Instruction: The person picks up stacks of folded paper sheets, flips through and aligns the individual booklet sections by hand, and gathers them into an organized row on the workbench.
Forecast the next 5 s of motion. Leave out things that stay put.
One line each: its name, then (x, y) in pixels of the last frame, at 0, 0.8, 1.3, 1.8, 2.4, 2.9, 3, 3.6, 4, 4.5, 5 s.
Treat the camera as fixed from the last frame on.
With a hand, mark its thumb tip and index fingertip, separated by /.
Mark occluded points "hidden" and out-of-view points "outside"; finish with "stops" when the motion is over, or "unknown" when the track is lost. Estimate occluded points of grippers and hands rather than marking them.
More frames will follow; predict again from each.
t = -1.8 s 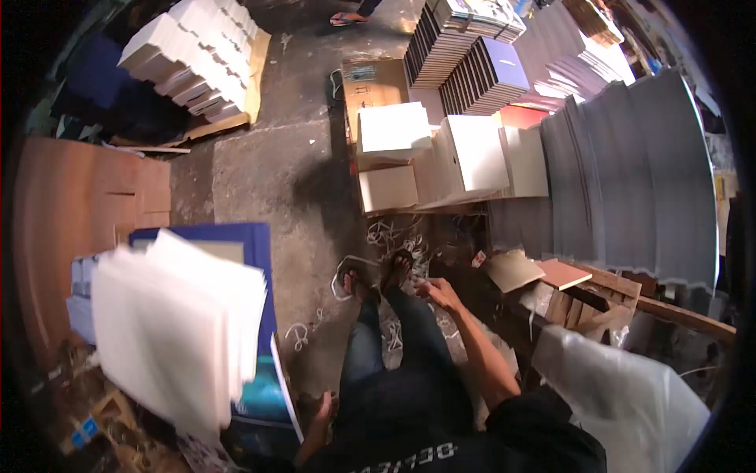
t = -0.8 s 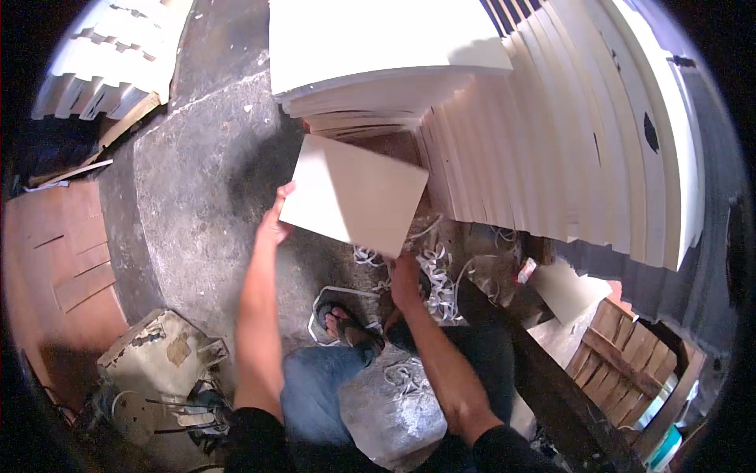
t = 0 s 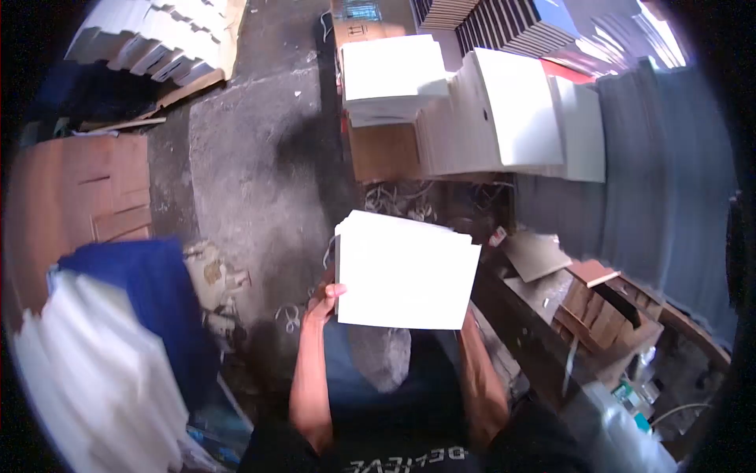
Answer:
stack of white folded booklets: (405, 272) outside outside outside outside outside outside outside outside (198, 467) (194, 472)
left hand: (342, 281)/(349, 262) outside outside outside/(214, 459) outside/(176, 450) outside/(196, 457) outside/(204, 453) outside/(179, 458) (177, 455)/(180, 428) (251, 469)/(258, 461) (211, 470)/(202, 452)
right hand: (447, 278)/(433, 268) outside outside (159, 431)/(164, 414) outside/(186, 434) outside/(182, 464) outside/(181, 454) outside/(190, 464) (228, 466)/(226, 442) (138, 455)/(157, 426) outside/(189, 444)

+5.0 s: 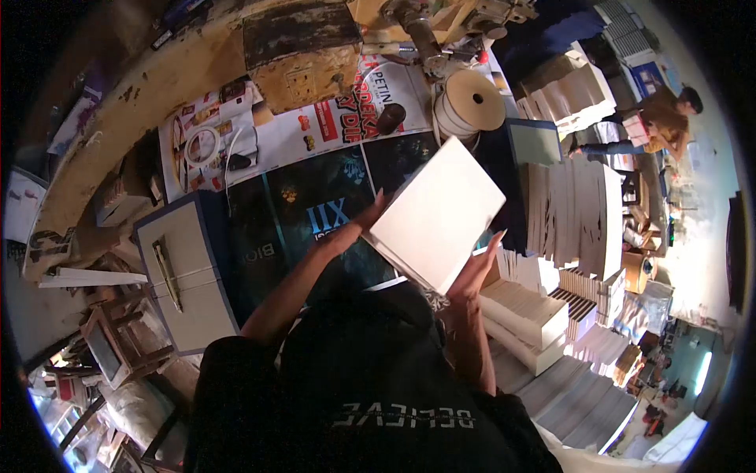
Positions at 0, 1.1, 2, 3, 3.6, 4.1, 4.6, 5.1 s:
stack of white folded booklets: (435, 216) (417, 239) (419, 238) (422, 242) (430, 242) (415, 240) (438, 236) (432, 238)
single white folded booklet: hidden hidden (444, 232) (525, 225) (448, 243) hidden hidden hidden
left hand: (377, 217)/(384, 200) (386, 252)/(354, 200) (381, 249)/(365, 230) (395, 223)/(399, 209) (395, 250)/(378, 239) (367, 238)/(362, 236) (386, 246)/(377, 231) (254, 202)/(246, 194)
right hand: (508, 241)/(470, 221) (441, 249)/(473, 221) (474, 236)/(474, 216) (535, 248)/(551, 220) (457, 233)/(467, 225) (435, 247)/(452, 234) (477, 239)/(491, 223) (462, 237)/(470, 228)

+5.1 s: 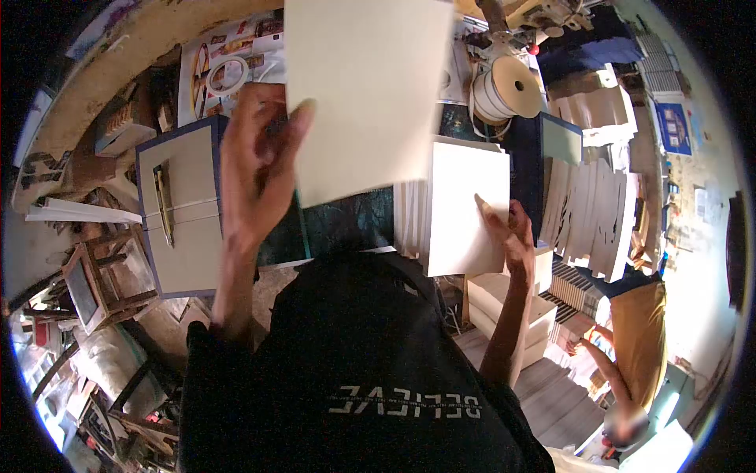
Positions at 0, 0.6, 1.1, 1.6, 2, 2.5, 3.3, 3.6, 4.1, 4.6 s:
stack of white folded booklets: (456, 207) (453, 207) (431, 177) (431, 177) (431, 177) (431, 177) (448, 200) (442, 200) stops
bundle of white folded booklets: hidden hidden (476, 209) (534, 232) (681, 286) (645, 240) (642, 232) stops
single white folded booklet: (364, 95) (521, 204) hidden hidden hidden hidden hidden hidden hidden hidden
left hand: (307, 113)/(298, 103) (406, 201)/(404, 211) (483, 234)/(453, 187) (513, 228)/(506, 182) (699, 292)/(689, 253) (665, 221)/(637, 161) (411, 215)/(400, 203) (414, 217)/(396, 203) (415, 216)/(397, 201) (394, 195)/(394, 195)
right hand: (489, 210)/(495, 204) (496, 257)/(521, 222) (511, 216)/(502, 210) (554, 279)/(565, 227) (678, 325)/(672, 305) (630, 283)/(637, 266) (472, 211)/(483, 195) (462, 214)/(468, 206) (479, 211)/(481, 207) (441, 225)/(457, 213)

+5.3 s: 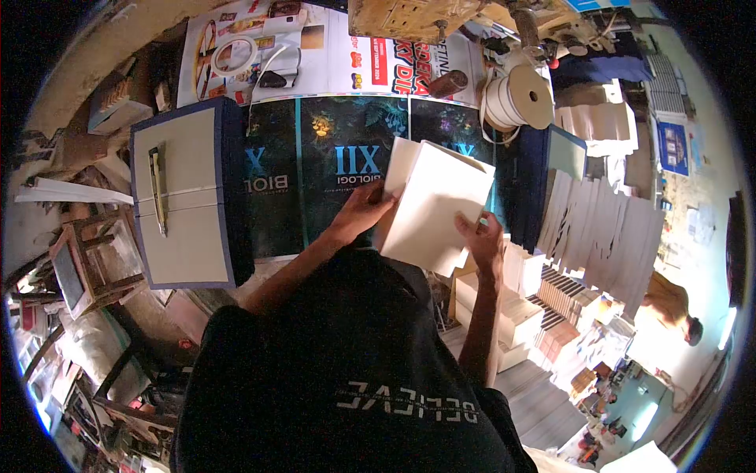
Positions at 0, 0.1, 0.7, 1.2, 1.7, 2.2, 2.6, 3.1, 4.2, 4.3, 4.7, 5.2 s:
stack of white folded booklets: (435, 206) (425, 201) (435, 256) (447, 207) (450, 207) (433, 208) (444, 204) (454, 208) (467, 238) (465, 236) (518, 244) (495, 212)
single white folded booklet: (438, 209) (430, 204) (465, 179) (459, 214) hidden hidden hidden hidden hidden hidden hidden hidden
single white folded booklet: hidden hidden hidden hidden hidden (389, 198) (336, 135) (542, 210) hidden hidden hidden hidden
left hand: (398, 201)/(395, 189) (389, 193)/(388, 184) (435, 164)/(434, 154) (388, 182)/(398, 196) (431, 207)/(413, 191) (387, 197)/(391, 186) (311, 135)/(303, 128) (411, 108)/(418, 113) (443, 272)/(482, 241) (423, 248)/(464, 239) (487, 234)/(531, 226) (462, 202)/(514, 205)
right hand: (455, 215)/(469, 208) (449, 218)/(461, 212) (496, 205)/(491, 187) (436, 226)/(473, 203) (470, 220)/(475, 208) (456, 222)/(465, 208) (455, 212)/(473, 201) (510, 231)/(544, 208) (464, 266)/(444, 248) (481, 270)/(456, 249) (601, 315)/(631, 350) (612, 298)/(647, 306)

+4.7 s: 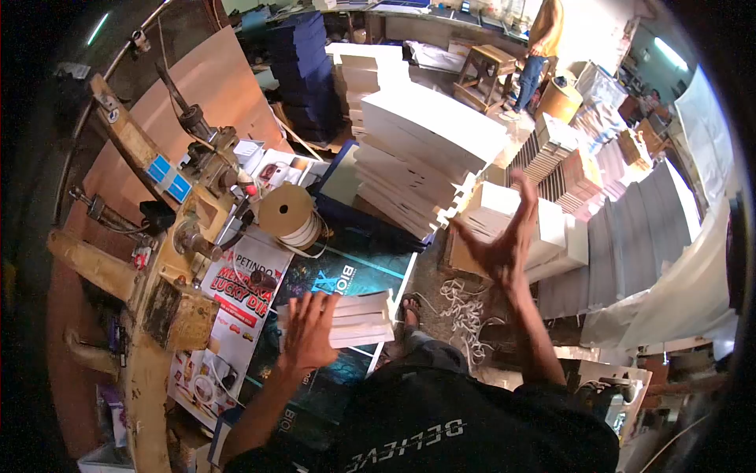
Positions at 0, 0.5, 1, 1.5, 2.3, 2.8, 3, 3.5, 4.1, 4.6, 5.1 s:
stack of white folded booklets: (343, 319) (330, 315) (329, 315) (339, 336) (343, 305) (353, 276) (357, 271) (355, 273) (353, 274) (356, 276) (359, 274)
bundle of white folded booklets: (433, 128) (431, 126) (437, 154) (377, 227) (364, 256) (370, 239) (373, 234) (375, 232) (363, 226) (365, 231) (359, 226)
left hand: (334, 336)/(337, 298) (323, 331)/(336, 290) (320, 326)/(332, 286) (330, 351)/(350, 315) (336, 308)/(362, 280) (332, 288)/(364, 250) (334, 288)/(345, 249) (331, 283)/(328, 248) (324, 297)/(331, 297) (349, 278)/(334, 287) (342, 163)/(330, 157)
right hand: (458, 222)/(518, 174) (459, 185)/(470, 131) (462, 204)/(471, 161) (430, 274)/(447, 213) (407, 312)/(412, 259) (409, 287)/(419, 238) (411, 280)/(430, 236) (416, 262)/(417, 257) (360, 235)/(368, 208) (350, 234)/(360, 203) (485, 178)/(479, 182)

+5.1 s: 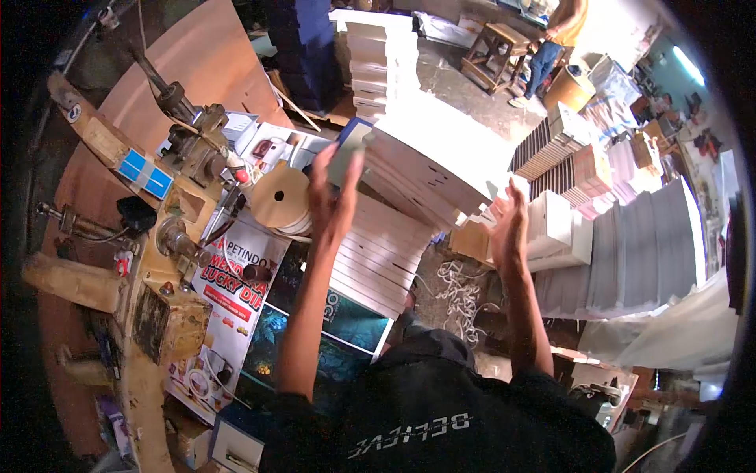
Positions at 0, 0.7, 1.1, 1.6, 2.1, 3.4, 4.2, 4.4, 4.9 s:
thick bundle of white booklets with dark spine marks: (437, 154) (450, 179) (385, 293) (329, 345) (339, 319) (337, 320) (344, 313) stops
small bundle of white folded booklets: (402, 194) (402, 194) (402, 194) (402, 194) (402, 194) (390, 221) (303, 380) (308, 379) (321, 363)
left hand: (354, 158)/(337, 146) (418, 187)/(394, 184) (308, 323)/(307, 303) (297, 318)/(275, 335) (327, 348)/(287, 336) (280, 363)/(300, 345) (271, 376)/(256, 357) (287, 384)/(270, 361) (258, 421)/(223, 401)
right hand: (515, 186)/(503, 184) (513, 202)/(493, 191) (434, 360)/(442, 310) (373, 337)/(353, 359) (487, 247)/(468, 254) (469, 260)/(468, 223) (365, 373)/(341, 401) (375, 398)/(368, 394) (473, 341)/(477, 347)

